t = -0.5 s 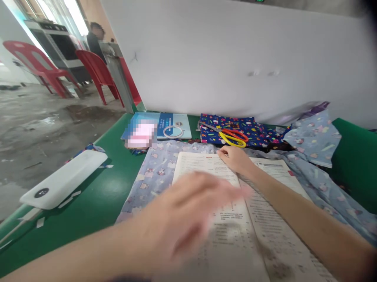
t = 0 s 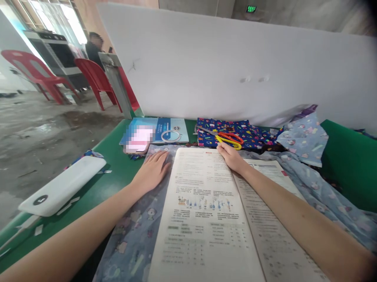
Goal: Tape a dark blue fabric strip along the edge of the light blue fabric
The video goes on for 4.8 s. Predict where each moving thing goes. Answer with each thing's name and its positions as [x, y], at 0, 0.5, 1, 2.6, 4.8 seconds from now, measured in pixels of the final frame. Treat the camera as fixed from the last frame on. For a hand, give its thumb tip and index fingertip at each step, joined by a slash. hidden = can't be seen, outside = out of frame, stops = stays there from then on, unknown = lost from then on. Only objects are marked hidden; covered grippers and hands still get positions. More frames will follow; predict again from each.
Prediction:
open textbook: [242, 205] [232, 208] [235, 210] [235, 210] [218, 214]
left hand: [169, 164]/[170, 154] [162, 161]/[166, 153] [211, 223]/[216, 199] outside/[260, 254] unknown
right hand: [218, 146]/[220, 152] [207, 150]/[207, 154] [221, 153]/[218, 153] [212, 155]/[219, 159] [203, 163]/[204, 155]

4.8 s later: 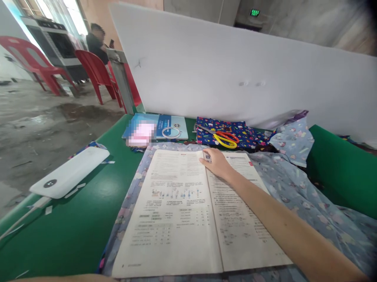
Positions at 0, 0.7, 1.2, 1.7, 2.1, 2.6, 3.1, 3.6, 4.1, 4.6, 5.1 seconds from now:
open textbook: [211, 203] [209, 204] [209, 204] [209, 204] [209, 204] [209, 206] [208, 201] [206, 195] [207, 195] [209, 199] [210, 202]
light blue patterned fabric: [283, 178] [283, 178] [301, 182] [298, 180] [299, 180] [294, 178] stops
right hand: [201, 159]/[201, 152] [214, 149]/[212, 145] [245, 155]/[244, 156] [244, 149]/[242, 151] [243, 147]/[242, 149] [250, 160]/[247, 157] [248, 161]/[245, 157] [249, 161]/[246, 158] [249, 160]/[246, 157] [253, 161]/[250, 159] [243, 168]/[248, 158]

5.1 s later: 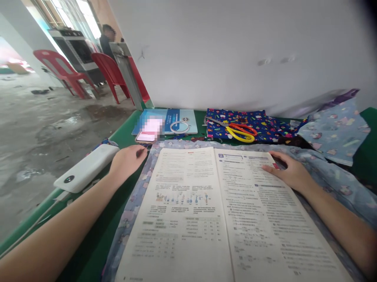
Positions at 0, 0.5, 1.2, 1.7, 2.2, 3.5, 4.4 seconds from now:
light blue patterned fabric: [331, 177] [333, 179] [335, 182] [336, 183] [338, 183] [329, 180] [332, 181]
left hand: [146, 151]/[146, 152] [155, 156]/[152, 156] [147, 150]/[148, 149] [227, 270]/[243, 238] outside/[262, 276] [234, 168]/[229, 169] [196, 142]/[196, 141]
right hand: [263, 166]/[268, 153] [265, 165]/[268, 153] [282, 157]/[275, 151] [277, 147]/[273, 143] [275, 140]/[277, 145] [271, 140]/[269, 136] [264, 147]/[266, 148]

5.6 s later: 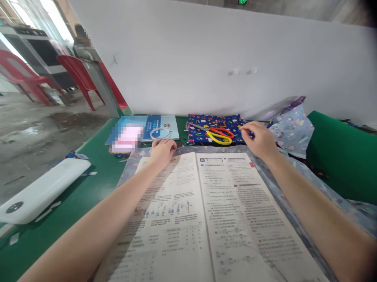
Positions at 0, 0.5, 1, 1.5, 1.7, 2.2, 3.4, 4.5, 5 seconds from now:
scissors with red and yellow handles: [212, 133] [212, 132] [215, 128] [233, 132] [241, 135] [245, 144] [239, 149] [235, 148] [234, 149]
light blue patterned fabric: [300, 172] [295, 166] [291, 165] [293, 164] [294, 166] [312, 177] [308, 178] [302, 173] [301, 173]
left hand: [174, 148]/[175, 149] [175, 148]/[177, 149] [177, 147]/[177, 149] [182, 148]/[182, 148] [183, 149]/[182, 151] [181, 150]/[182, 152] stops
right hand: [244, 130]/[238, 130] [218, 138]/[219, 136] [217, 132]/[222, 128] unknown

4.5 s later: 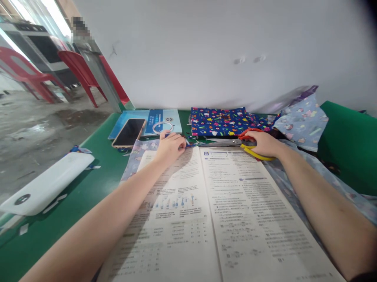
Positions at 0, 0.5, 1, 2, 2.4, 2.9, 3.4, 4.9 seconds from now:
scissors with red and yellow handles: [240, 142] [240, 143] [241, 143] [245, 141] [257, 119] [245, 126] [241, 128] [230, 140]
left hand: [183, 145]/[184, 149] [183, 145]/[184, 149] [183, 145]/[184, 149] [182, 145]/[183, 148] [181, 141]/[186, 138] [178, 140]/[180, 138] [178, 141]/[177, 143] [173, 145]/[173, 143]
right hand: [244, 149]/[240, 140] [243, 147]/[240, 140] [245, 148]/[241, 141] [247, 144]/[247, 141] [250, 128]/[256, 122] [243, 134]/[247, 124] [234, 144]/[242, 128] [239, 147]/[231, 137]

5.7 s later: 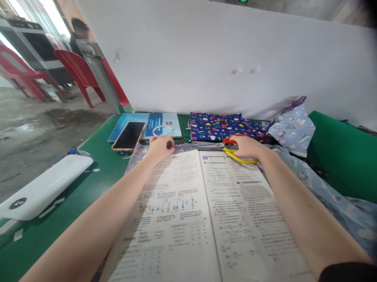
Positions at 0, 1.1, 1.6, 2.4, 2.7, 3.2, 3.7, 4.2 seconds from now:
scissors with red and yellow handles: [224, 146] [223, 146] [223, 147] [225, 132] [219, 137] [224, 125] [218, 134] [215, 143]
left hand: [173, 148]/[173, 147] [172, 148]/[173, 145] [172, 147]/[173, 146] [172, 146]/[175, 146] [172, 146]/[174, 146] [165, 142]/[172, 143] [174, 148]/[172, 146] [169, 149]/[169, 148]
right hand: [230, 153]/[228, 145] [229, 153]/[225, 145] [230, 153]/[231, 152] [227, 139]/[228, 130] [223, 144]/[224, 137] [224, 135]/[226, 126] [215, 145]/[221, 131] [218, 149]/[217, 139]

